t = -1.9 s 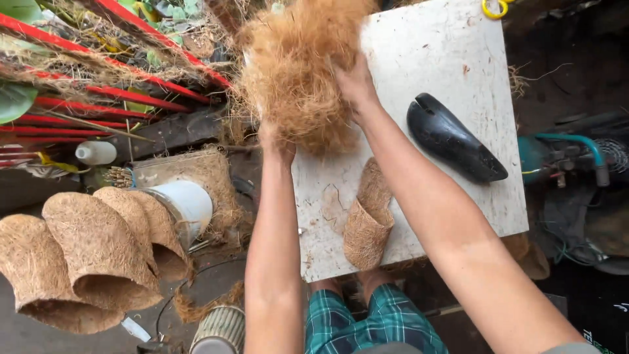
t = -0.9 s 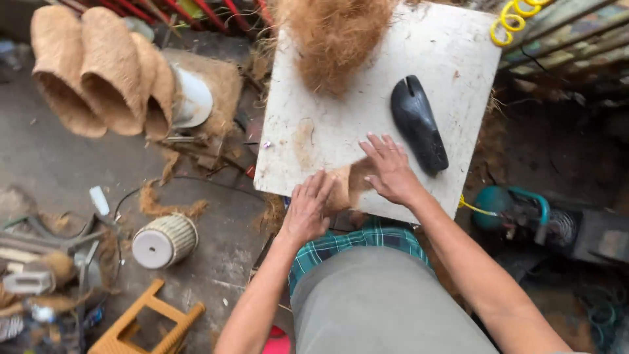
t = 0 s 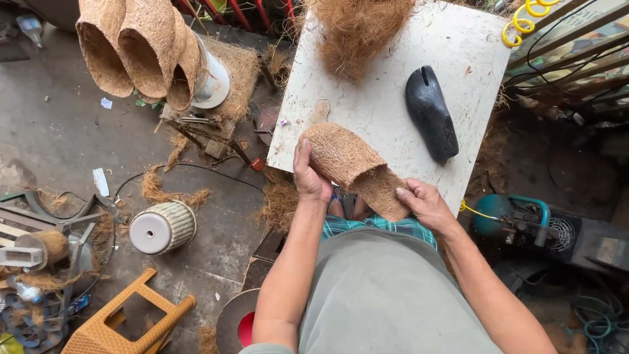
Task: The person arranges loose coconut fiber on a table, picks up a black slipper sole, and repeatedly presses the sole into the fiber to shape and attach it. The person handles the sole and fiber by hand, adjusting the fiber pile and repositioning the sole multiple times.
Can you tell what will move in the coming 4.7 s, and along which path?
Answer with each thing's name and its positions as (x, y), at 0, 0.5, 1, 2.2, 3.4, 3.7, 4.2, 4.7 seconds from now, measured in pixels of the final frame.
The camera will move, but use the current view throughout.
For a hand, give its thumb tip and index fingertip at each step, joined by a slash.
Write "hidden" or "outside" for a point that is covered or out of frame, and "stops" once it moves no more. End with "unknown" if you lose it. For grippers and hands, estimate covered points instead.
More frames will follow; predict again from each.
coconut fiber slipper: (354, 170) (343, 166) (376, 170) (430, 174) (474, 114) (491, 108) (326, 182) (301, 174)
small wisp of coconut fiber: (319, 112) (319, 112) (319, 112) (319, 112) (319, 112) (319, 112) (319, 112) (339, 145)
left hand: (306, 140)/(308, 130) (286, 129)/(290, 121) (318, 127)/(327, 122) (375, 142)/(377, 131) (386, 134)/(386, 128) (455, 151)/(437, 141) (360, 199)/(338, 192) (326, 198)/(312, 191)
right hand: (395, 189)/(390, 187) (392, 189)/(390, 196) (402, 172)/(395, 172) (450, 161)/(442, 160) (499, 136)/(497, 129) (504, 132)/(506, 125) (364, 151)/(358, 123) (340, 144)/(342, 143)

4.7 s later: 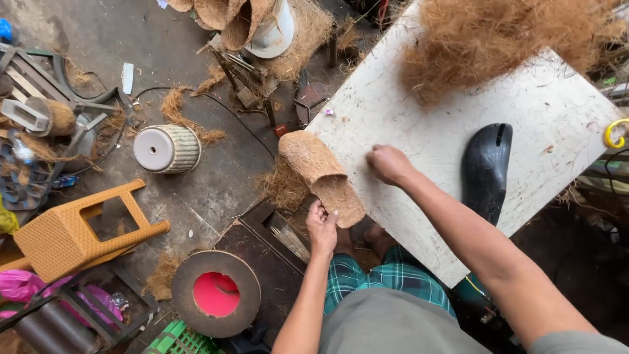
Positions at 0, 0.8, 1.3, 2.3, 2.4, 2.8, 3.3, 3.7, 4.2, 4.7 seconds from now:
coconut fiber slipper: (321, 178) (324, 161) (326, 125) (336, 139) stops
black foot-shaped shoe last: hidden hidden hidden outside outside (229, 343) outside outside (314, 308) (438, 260)
small wisp of coconut fiber: (371, 162) (321, 80) hidden hidden hidden (231, 331) hidden hidden hidden hidden
left hand: (335, 212)/(324, 198) (329, 195)/(323, 183) (339, 162)/(326, 142) (285, 342)/(277, 346) (263, 352)/outside (246, 346)/(230, 348) outside outside (308, 321)/(326, 286) (418, 281)/(453, 246)
right hand: (374, 163)/(376, 164) (315, 82)/(318, 63) (393, 156)/(398, 135) (325, 242)/(322, 235) (312, 253)/(309, 247) (230, 338)/(231, 335) outside (267, 324)/(277, 324) (350, 296)/(350, 295) (474, 302)/(456, 268)

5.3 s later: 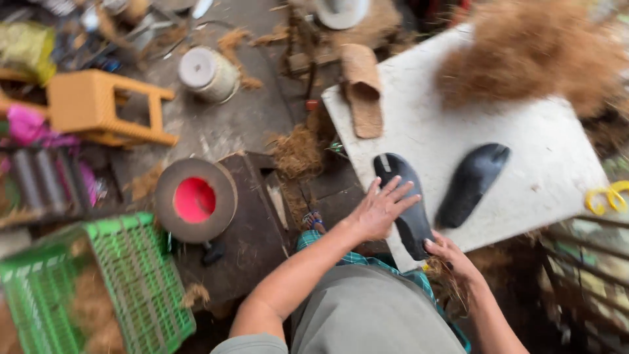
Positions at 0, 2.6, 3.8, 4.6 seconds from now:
black foot-shaped shoe last: (473, 184) hidden (471, 173) (426, 135)
black foot-shaped shoe last: (404, 205) (184, 273) hidden hidden
small wisp of coconut fiber: hidden hidden (460, 210) (490, 126)
left hand: (383, 221)/(414, 198) (208, 267)/(201, 278) (475, 192)/(456, 171) (425, 165)/(447, 129)

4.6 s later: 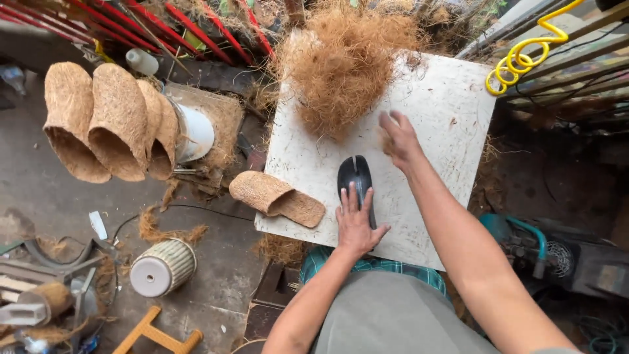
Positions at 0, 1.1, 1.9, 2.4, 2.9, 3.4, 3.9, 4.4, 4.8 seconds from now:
large pile of loose coconut fiber: (344, 69) (350, 77) (394, 97) (394, 97) (394, 97) (394, 97) (394, 97) (370, 97) (361, 88)
small pad of coconut fiber: hidden (455, 150) (449, 172) (444, 172) (449, 177) (451, 181) (448, 185) (441, 185) (441, 185)
left hand: (383, 227)/(366, 189) (336, 110)/(345, 88) (433, 186)/(427, 181) (414, 178)/(395, 175) (448, 192)/(428, 185) (430, 157)/(424, 160) (407, 164)/(404, 163) (361, 126)/(380, 90) (391, 125)/(351, 73)
right hand: (378, 114)/(391, 114) (477, 194)/(481, 180) (455, 197)/(454, 192) (473, 181)/(486, 168) (453, 153)/(449, 145) (464, 150)/(456, 142) (421, 203)/(430, 170) (449, 143)/(449, 124) (413, 94)/(397, 91)

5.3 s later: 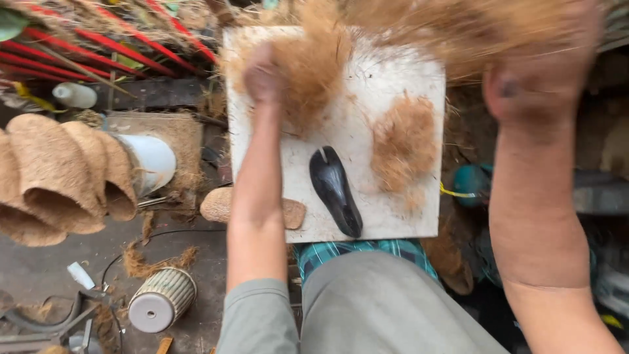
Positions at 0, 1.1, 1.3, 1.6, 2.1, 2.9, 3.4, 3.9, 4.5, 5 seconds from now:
large pile of loose coconut fiber: (293, 74) (285, 71) (285, 71) (285, 71) (285, 71) (285, 71) (285, 71) (285, 71) (285, 71) (287, 60)
small pad of coconut fiber: (404, 148) (398, 155) (398, 156) (405, 156) (402, 160) (412, 161) (402, 154) (403, 158) (410, 158) (399, 149)
left hand: (269, 54)/(275, 67) (376, 181)/(375, 179) (363, 178)/(364, 177) (405, 183)/(377, 170) (390, 191)/(370, 179) (408, 185)/(378, 183) (391, 180)/(377, 173) (404, 177)/(375, 166) (374, 162)/(346, 156) (350, 75)/(321, 81)
right hand: (534, 25)/(525, 7) (414, 172)/(418, 166) (436, 159)/(438, 159) (439, 161)/(439, 156) (419, 191)/(421, 173) (440, 173)/(438, 168) (428, 165)/(429, 160) (414, 170)/(415, 161) (451, 159)/(468, 134) (374, 170)/(375, 139)

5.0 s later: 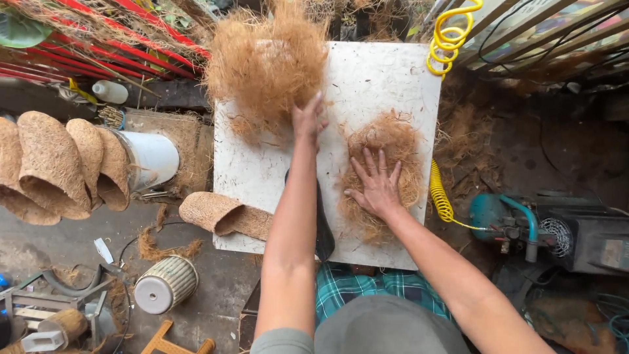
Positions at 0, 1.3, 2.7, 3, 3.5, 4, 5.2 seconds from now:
large pile of loose coconut fiber: (268, 74) (249, 85) (253, 92) stops
small pad of coconut fiber: (381, 172) (359, 175) (382, 188) (388, 188) (385, 187) (389, 187) (388, 180)
left hand: (321, 94)/(299, 97) (262, 124)/(258, 85) (365, 180)/(364, 179) (350, 184)/(344, 175) (364, 188)/(364, 185) (394, 201)/(382, 175) (369, 178)/(354, 167)
right hand: (349, 192)/(352, 161) (296, 114)/(281, 94) (395, 176)/(392, 174) (427, 157)/(419, 158) (410, 154)/(405, 166) (408, 140)/(399, 147) (404, 162)/(406, 154)

